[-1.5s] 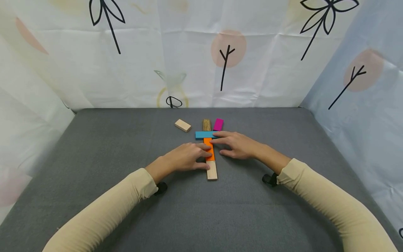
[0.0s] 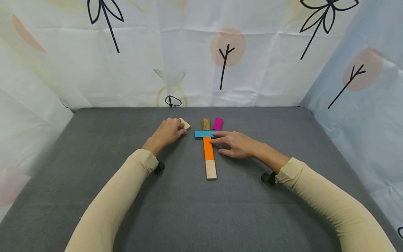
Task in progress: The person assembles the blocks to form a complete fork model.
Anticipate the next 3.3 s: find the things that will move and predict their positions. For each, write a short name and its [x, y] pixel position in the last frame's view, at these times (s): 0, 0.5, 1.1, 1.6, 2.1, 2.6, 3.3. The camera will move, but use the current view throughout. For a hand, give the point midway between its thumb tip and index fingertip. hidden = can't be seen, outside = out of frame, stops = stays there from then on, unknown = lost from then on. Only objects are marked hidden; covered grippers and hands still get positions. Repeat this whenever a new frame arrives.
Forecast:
light wooden block: [183, 124] [184, 124] [188, 124] [192, 124] stops
left hand: [182, 133] [181, 132] [185, 130] [188, 132] [191, 133] [192, 133] [194, 128]

